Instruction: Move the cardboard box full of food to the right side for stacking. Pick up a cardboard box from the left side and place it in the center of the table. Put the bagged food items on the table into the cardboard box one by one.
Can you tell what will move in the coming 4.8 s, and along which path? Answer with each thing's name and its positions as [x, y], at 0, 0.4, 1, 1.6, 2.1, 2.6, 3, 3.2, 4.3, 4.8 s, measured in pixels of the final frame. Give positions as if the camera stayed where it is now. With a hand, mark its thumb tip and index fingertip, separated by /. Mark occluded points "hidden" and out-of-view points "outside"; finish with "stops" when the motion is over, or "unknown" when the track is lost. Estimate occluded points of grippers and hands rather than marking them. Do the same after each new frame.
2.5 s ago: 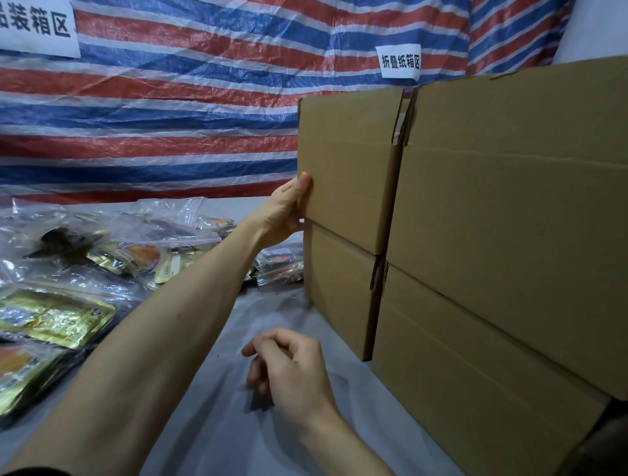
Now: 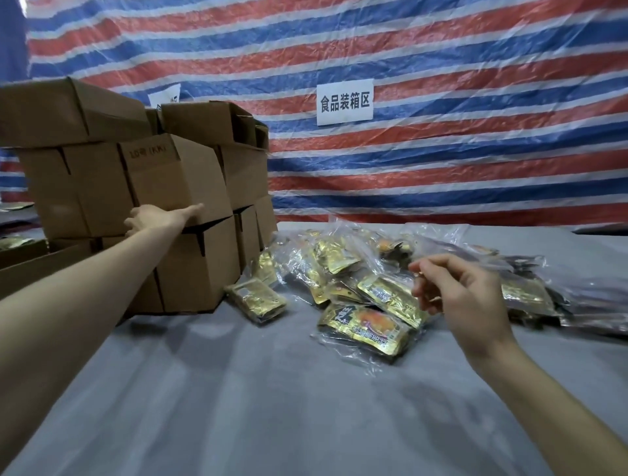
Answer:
small open cardboard box: [177, 182] [245, 215] [466, 325] [444, 381] [449, 380] [455, 380] [456, 386] [463, 389] [517, 412] [526, 418]
clear zip bag of gold food packets: [525, 292] [525, 292] [525, 292] [525, 292] [523, 286] [521, 280] [519, 274] [522, 264] hidden hidden
right hand: [421, 263]/[408, 273] [437, 257]/[425, 270] [527, 393]/[519, 302] [569, 348]/[490, 366] unknown

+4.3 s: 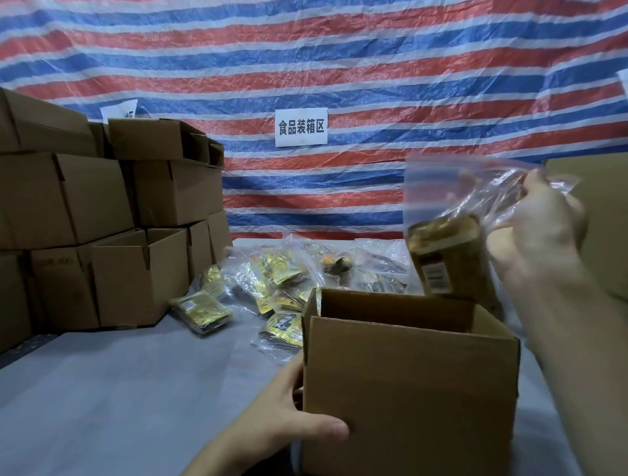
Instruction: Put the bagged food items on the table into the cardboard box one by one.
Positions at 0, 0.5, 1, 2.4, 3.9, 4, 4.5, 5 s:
small open cardboard box: [409, 388] [414, 391] [419, 395] [385, 367] [384, 371] [391, 375] [491, 434] outside
clear zip bag of gold food packets: hidden hidden [371, 272] [383, 312] [404, 308] stops

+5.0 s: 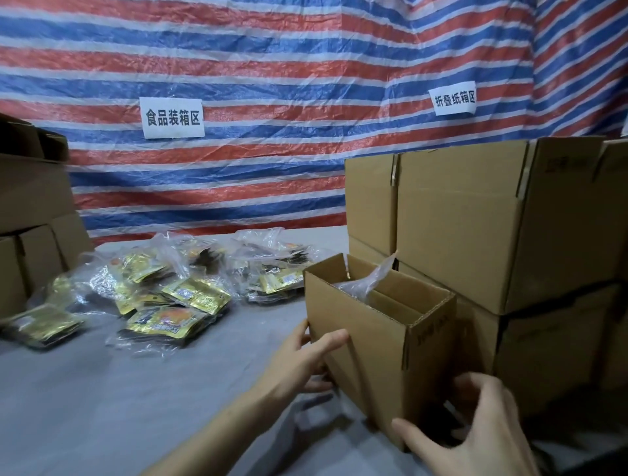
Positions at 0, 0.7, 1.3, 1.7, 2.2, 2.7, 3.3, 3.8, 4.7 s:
small open cardboard box: [379, 348] [414, 351] [356, 339] [257, 342] [224, 331] [233, 331] [227, 330] [237, 331] [197, 325]
clear zip bag of gold food packets: [363, 285] [363, 285] [363, 285] [363, 285] [363, 285] [218, 286] [221, 285] [215, 281] [203, 273]
left hand: [344, 332]/[335, 317] [369, 323]/[369, 316] [304, 297]/[292, 300] [226, 399]/[207, 313] [190, 365]/[161, 287] [196, 365]/[161, 288] [196, 361]/[155, 288] [202, 383]/[175, 302] [152, 392]/[158, 317]
right hand: [379, 430]/[442, 373] [405, 433]/[440, 437] [360, 433]/[410, 331] [308, 386]/[313, 318] [258, 285]/[265, 268] [244, 270]/[246, 277] [175, 265]/[188, 284] [185, 288]/[194, 319] [285, 289]/[279, 274]

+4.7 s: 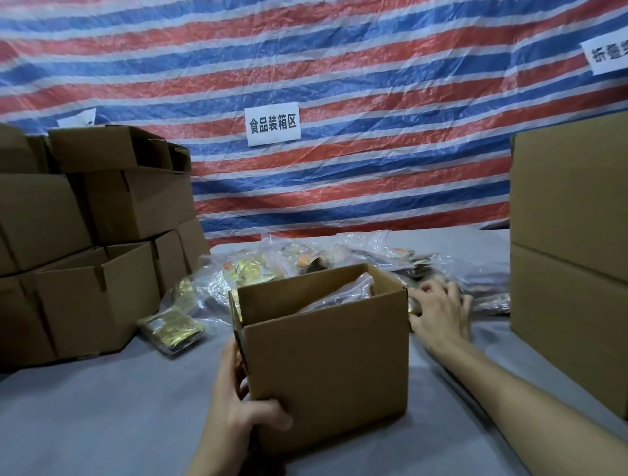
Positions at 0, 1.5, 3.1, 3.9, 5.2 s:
small open cardboard box: [322, 358] [332, 363] [354, 369] [356, 370] [352, 367]
clear zip bag of gold food packets: [417, 299] [503, 415] [399, 182] [361, 265] [320, 300]
left hand: [278, 448]/[276, 341] [289, 451]/[278, 336] [300, 455]/[283, 336] [304, 451]/[289, 339] [310, 435]/[287, 336]
right hand: [412, 311]/[403, 291] [487, 351]/[459, 358] [485, 146]/[460, 157] [382, 208]/[366, 249] [357, 277]/[358, 292]

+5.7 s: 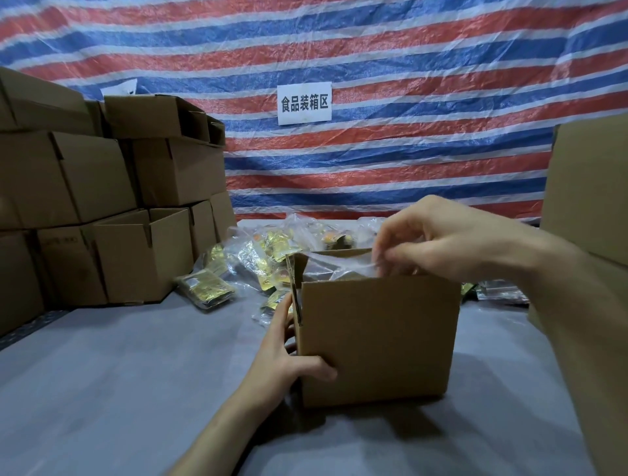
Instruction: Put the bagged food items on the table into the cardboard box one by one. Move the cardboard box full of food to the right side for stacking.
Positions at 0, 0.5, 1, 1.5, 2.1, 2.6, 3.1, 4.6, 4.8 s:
small open cardboard box: [376, 332] [388, 337] [387, 336] [394, 337] [393, 344] [458, 355] [531, 367] [531, 310] [531, 310]
clear zip bag of gold food packets: [343, 268] [358, 283] [339, 285] [343, 289] [608, 268] stops
left hand: [331, 383]/[314, 298] [327, 393]/[320, 310] [331, 400]/[316, 306] [334, 398]/[314, 303] [344, 401]/[340, 318] unknown
right hand: [380, 252]/[370, 265] [396, 270]/[378, 273] [340, 252]/[359, 280] [348, 245]/[371, 276] [476, 310]/[507, 238] unknown

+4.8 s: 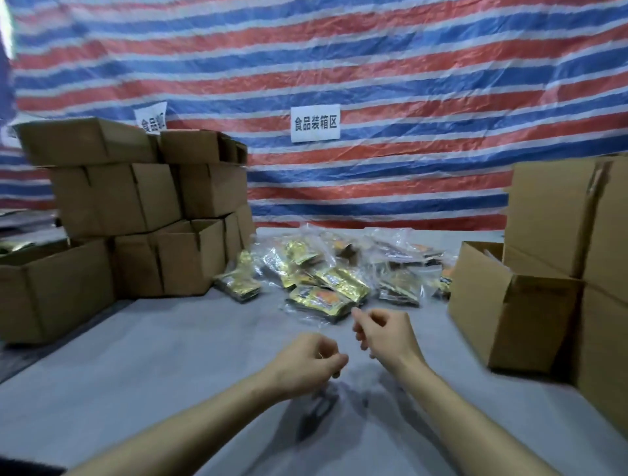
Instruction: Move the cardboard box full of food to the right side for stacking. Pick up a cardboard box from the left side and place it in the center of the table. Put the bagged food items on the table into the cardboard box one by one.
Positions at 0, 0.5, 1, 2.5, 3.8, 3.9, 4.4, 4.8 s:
small open cardboard box: [191, 257] [191, 257] [193, 259] [327, 308] [336, 314] [337, 313] [346, 315] [352, 319]
clear zip bag of gold food packets: [397, 287] [397, 287] [397, 287] [397, 287] hidden hidden [424, 260] [416, 233]
left hand: [348, 357]/[343, 374] [212, 298]/[204, 278] [203, 258]/[190, 229] [298, 289]/[300, 286] [301, 327]/[299, 294] [304, 326]/[300, 296] [314, 332]/[307, 298] [315, 338]/[314, 301]
right hand: [361, 313]/[366, 339] [316, 317]/[317, 344] [309, 325]/[315, 354] [361, 292]/[375, 284] unknown

